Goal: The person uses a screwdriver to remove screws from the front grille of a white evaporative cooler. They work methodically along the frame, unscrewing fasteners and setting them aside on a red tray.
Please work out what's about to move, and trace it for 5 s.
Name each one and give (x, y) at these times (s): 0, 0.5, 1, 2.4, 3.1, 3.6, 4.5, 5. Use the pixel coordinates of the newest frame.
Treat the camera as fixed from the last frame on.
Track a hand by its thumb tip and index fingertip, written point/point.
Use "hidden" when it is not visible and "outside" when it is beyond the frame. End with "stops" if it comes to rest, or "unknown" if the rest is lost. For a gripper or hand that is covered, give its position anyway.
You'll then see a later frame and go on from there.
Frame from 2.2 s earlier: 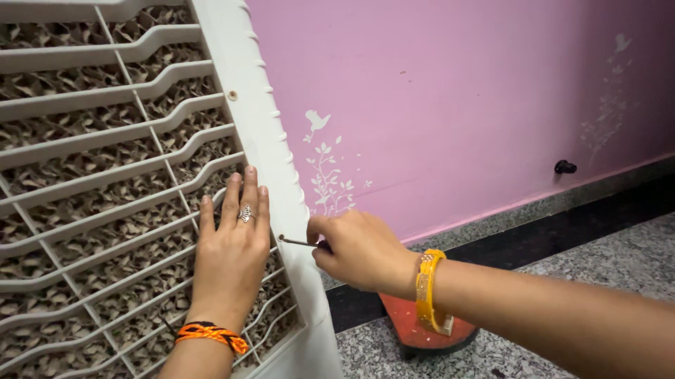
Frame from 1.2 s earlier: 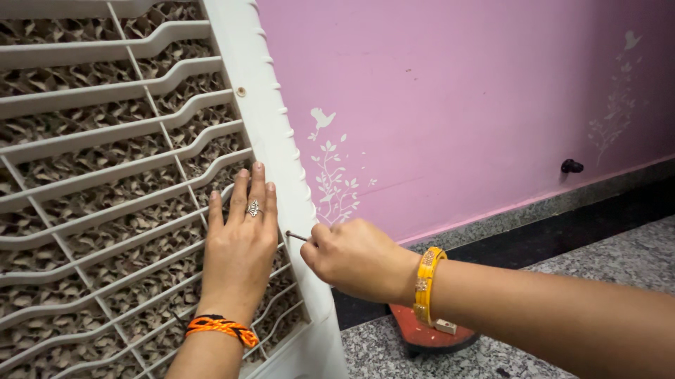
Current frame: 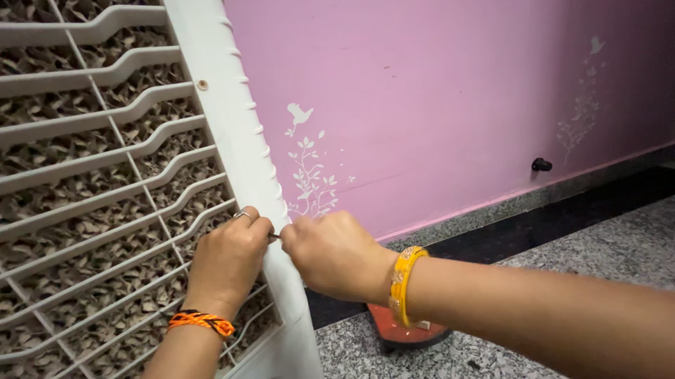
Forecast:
black-handled screwdriver: (289, 238) (280, 241) (287, 237) (288, 243) (316, 235) (415, 282) (416, 303) (329, 288)
left hand: (265, 236)/(262, 237) (263, 241)/(255, 235) (260, 238)/(257, 236) (264, 243)/(246, 215) (283, 262)/(280, 234) (399, 313)/(403, 307) (409, 338)/(411, 322) (314, 326)/(311, 314)
right hand: (300, 254)/(301, 245) (302, 259)/(295, 249) (296, 250)/(290, 231) (301, 255)/(301, 249) (321, 246)/(319, 232) (418, 296)/(422, 291) (419, 308)/(423, 304) (324, 303)/(331, 309)

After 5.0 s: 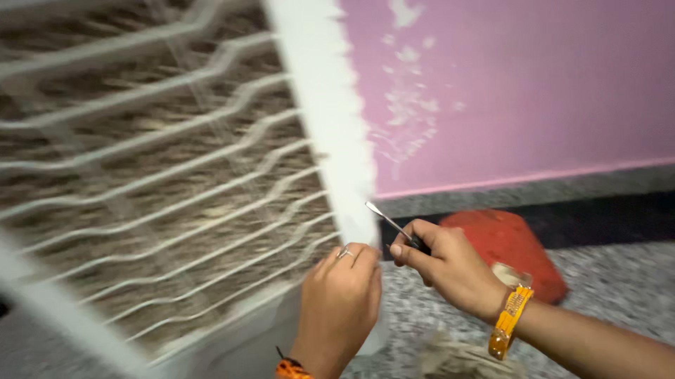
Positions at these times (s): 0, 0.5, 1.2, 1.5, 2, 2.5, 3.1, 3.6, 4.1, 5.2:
black-handled screwdriver: (403, 233) (80, 310) (107, 285) (112, 299) (120, 272) (168, 246) (187, 247) (171, 255) (155, 249) (99, 336)
left hand: (377, 271)/(375, 258) (117, 320)/outside (121, 321)/outside (128, 301)/outside (116, 305)/(0, 293) (113, 308)/(119, 283) (147, 296)/(144, 293) (160, 285)/(159, 280) (145, 294)/(138, 286) (99, 328)/(13, 318)
right hand: (394, 248)/(401, 256) (76, 333)/(100, 311) (134, 284)/(134, 272) (133, 280)/(136, 268) (133, 274)/(122, 259) (157, 260)/(174, 246) (189, 266)/(193, 250) (177, 269)/(184, 257) (162, 267)/(173, 254) (108, 344)/(108, 319)

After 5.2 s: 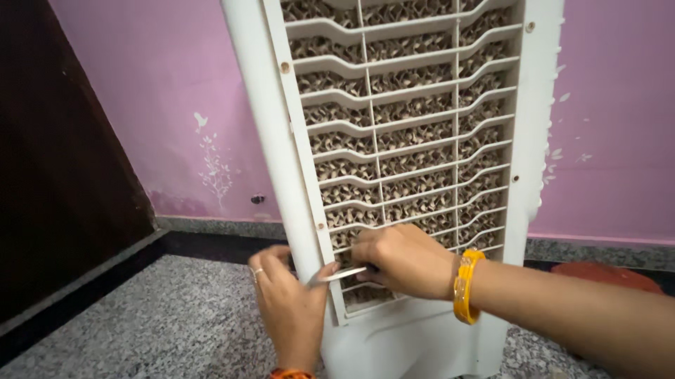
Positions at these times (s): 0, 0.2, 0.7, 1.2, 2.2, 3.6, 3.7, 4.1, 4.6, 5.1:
black-handled screwdriver: (355, 271) (354, 270) (350, 291) (351, 289) (347, 289) (343, 290) (344, 291) stops
left hand: (337, 270)/(289, 249) (346, 288)/(323, 283) (342, 291)/(289, 269) (348, 289)/(300, 257) (341, 284)/(305, 265) (358, 317)/(297, 254) (359, 320)/(289, 257) (359, 314)/(290, 271) (354, 311)/(302, 256) (324, 284)/(301, 257)
right hand: (362, 277)/(361, 261) (367, 279)/(360, 268) (370, 280)/(372, 276) (365, 273)/(370, 268) (363, 277)/(367, 271) (358, 275)/(363, 269) (357, 276)/(362, 270) (357, 274)/(361, 268) (359, 273)/(366, 269) (363, 273)/(367, 266)

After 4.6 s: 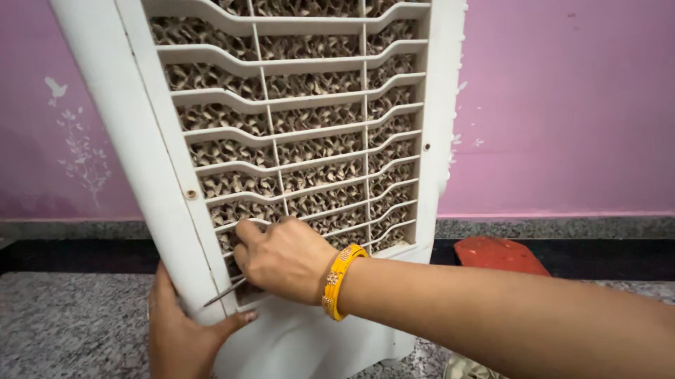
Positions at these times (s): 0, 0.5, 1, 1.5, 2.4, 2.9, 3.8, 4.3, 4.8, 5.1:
black-handled screwdriver: (238, 283) (241, 285) (244, 284) (238, 285) (237, 285) (223, 290) (232, 299) (256, 241) (243, 237) (252, 242)
left hand: (252, 312)/(179, 249) (212, 283)/(180, 252) (216, 276)/(171, 240) (214, 275)/(169, 242) (231, 284)/(169, 243) (226, 273)/(173, 238) (232, 260)/(174, 262) (238, 260)/(173, 276) (223, 264)/(167, 252) (220, 270)/(163, 240)
right hand: (254, 264)/(264, 257) (260, 264)/(265, 254) (257, 266)/(262, 257) (251, 267)/(255, 257) (253, 268)/(256, 258) (235, 272)/(243, 262) (242, 291)/(234, 277) (227, 264)/(219, 265) (233, 264)/(230, 255) (239, 269)/(234, 258)

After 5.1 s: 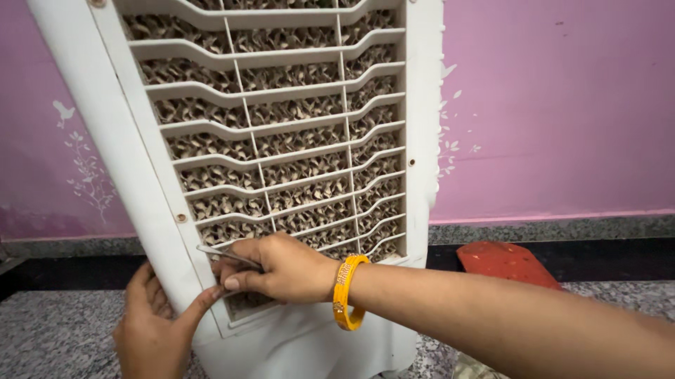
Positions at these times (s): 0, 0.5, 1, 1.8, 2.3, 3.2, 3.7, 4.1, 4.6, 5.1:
black-handled screwdriver: (243, 260) (246, 276) (239, 266) (209, 282) (207, 287) (210, 296) (210, 294) (209, 292) (237, 254) (182, 197)
left hand: (216, 287)/(162, 259) (217, 289)/(172, 264) (214, 299)/(169, 267) (217, 301)/(184, 254) (219, 293)/(178, 256) (232, 280)/(172, 270) (162, 231)/(125, 195) (204, 218)/(122, 174) (196, 215)/(100, 163) (186, 215)/(101, 160)
right hand: (230, 287)/(226, 276) (241, 295)/(245, 289) (225, 288)/(232, 285) (231, 282)/(237, 273) (234, 282)/(234, 266) (225, 283)/(231, 271) (227, 285)/(230, 274) (228, 280)/(229, 269) (247, 262)/(248, 255) (173, 220)/(180, 207)

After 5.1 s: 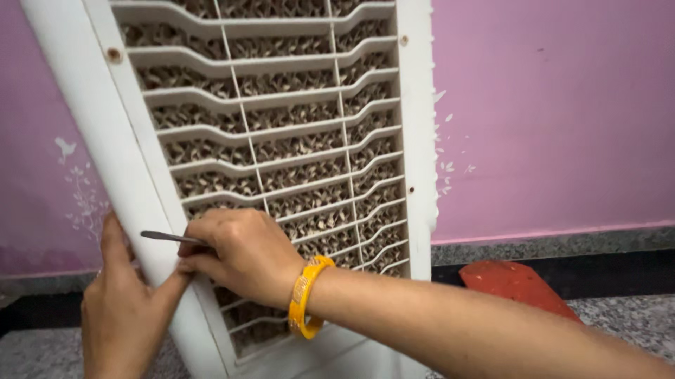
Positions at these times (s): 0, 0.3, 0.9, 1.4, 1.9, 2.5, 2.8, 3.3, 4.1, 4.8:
black-handled screwdriver: (192, 241) (175, 240) (170, 239) (154, 243) (162, 278) (163, 263) (182, 240) (191, 230) (274, 262) (223, 273)
left hand: (194, 257)/(112, 207) (191, 258)/(118, 211) (195, 262)/(115, 222) (182, 259)/(120, 225) (191, 259)/(121, 224) (187, 268)/(137, 234) (190, 264)/(143, 247) (189, 267)/(139, 242) (202, 267)/(148, 246) (194, 269)/(143, 243)
right hand: (183, 265)/(189, 251) (181, 259)/(184, 248) (182, 260)/(191, 249) (185, 254)/(186, 246) (192, 269)/(178, 258) (191, 265)/(192, 257) (193, 255)/(195, 255) (182, 257)/(198, 250) (264, 289)/(246, 282) (234, 291)/(210, 276)

